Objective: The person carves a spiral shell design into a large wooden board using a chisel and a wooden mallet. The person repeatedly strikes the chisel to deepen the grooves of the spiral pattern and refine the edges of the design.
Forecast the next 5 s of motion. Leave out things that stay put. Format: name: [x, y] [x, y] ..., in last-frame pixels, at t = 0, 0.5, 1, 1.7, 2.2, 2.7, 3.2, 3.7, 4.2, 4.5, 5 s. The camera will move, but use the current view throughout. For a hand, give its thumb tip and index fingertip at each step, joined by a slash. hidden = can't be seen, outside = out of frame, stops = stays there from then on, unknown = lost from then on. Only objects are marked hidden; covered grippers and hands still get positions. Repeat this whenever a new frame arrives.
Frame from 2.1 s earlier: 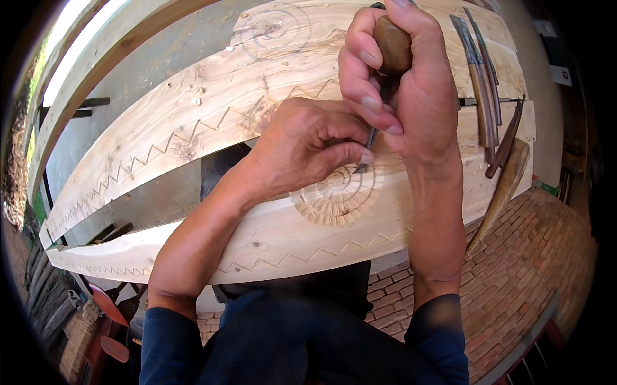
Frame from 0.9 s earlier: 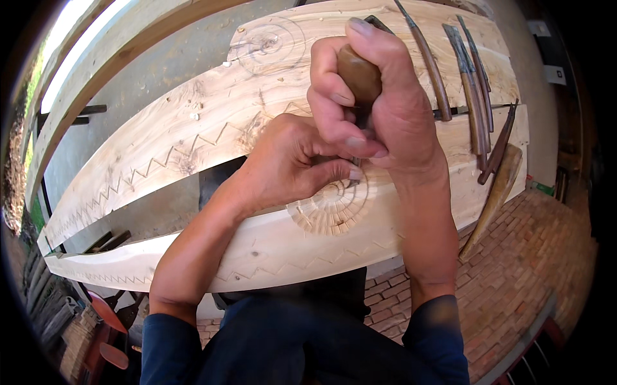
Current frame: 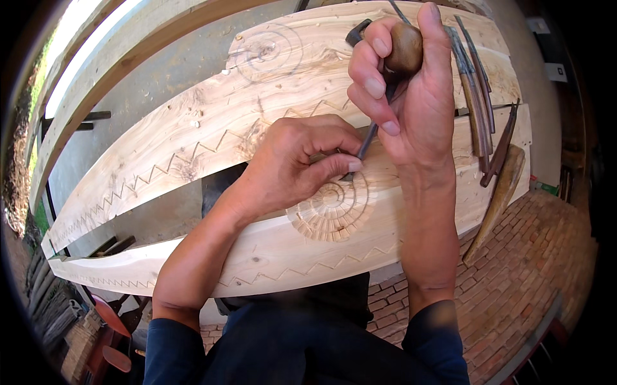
wood-handled carving chisel: [384, 104] [407, 89] [419, 141] [296, 251] [276, 238] [280, 233] [281, 231] [280, 228] [280, 221] stops
left hand: [358, 166]/[355, 155] [329, 135]/[336, 127] [313, 246]/[323, 236] [302, 249]/[314, 234] [290, 232]/[301, 208] [292, 234]/[307, 203] [296, 230]/[309, 200] [291, 229]/[298, 198] [283, 227]/[294, 198] [276, 224]/[285, 197] [295, 237]/[293, 206]
right hand: [432, 13]/[382, 47] [450, 17]/[405, 30] [532, 92]/[467, 68] [204, 357]/[209, 322] [199, 334]/[225, 305] [206, 329]/[235, 293] [204, 324]/[236, 290] [199, 324]/[236, 288] [189, 310]/[229, 277] [185, 307]/[218, 271] [183, 294]/[224, 271]

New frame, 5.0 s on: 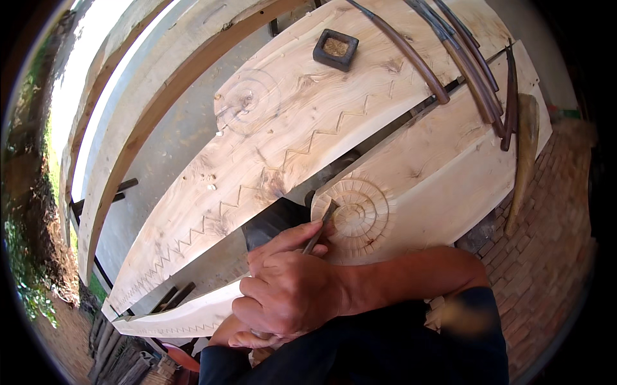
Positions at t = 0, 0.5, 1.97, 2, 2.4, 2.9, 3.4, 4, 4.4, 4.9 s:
wood-handled carving chisel: [307, 250] [305, 275] [360, 306] [361, 307] [359, 309] [384, 294] [402, 271] [406, 265] [405, 261] [407, 252]
left hand: [329, 260]/[321, 233] [328, 264]/[318, 242] [363, 285]/[359, 276] [363, 285]/[359, 276] [364, 286]/[357, 276] [375, 275]/[376, 262] [367, 258]/[377, 244] [369, 254]/[379, 238] [369, 251]/[379, 236] [362, 259]/[377, 231]
right hand: [240, 330]/[271, 305] [260, 353]/[277, 321] outside/[377, 365] outside/[378, 365] outside/[371, 366] outside/[404, 351] [504, 317]/[448, 309] [510, 306]/[448, 303] [511, 299]/[447, 296] [518, 255]/[455, 279]

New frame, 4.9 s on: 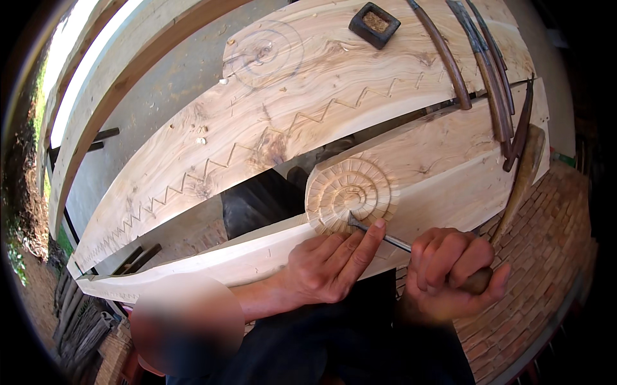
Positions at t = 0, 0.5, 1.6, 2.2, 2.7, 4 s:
wood-handled carving chisel: [407, 247] [404, 254] [412, 251] [416, 245] [420, 232] [427, 242]
left hand: [352, 247]/[376, 220] [361, 238]/[374, 224] [366, 248]/[384, 224] [364, 245]/[384, 220] [369, 234]/[384, 214] [384, 248]/[393, 222]
right hand: [516, 270]/[454, 283] [507, 277]/[447, 291] [516, 295]/[457, 291] [524, 272]/[463, 279] [526, 210]/[477, 256] [536, 285]/[475, 268]

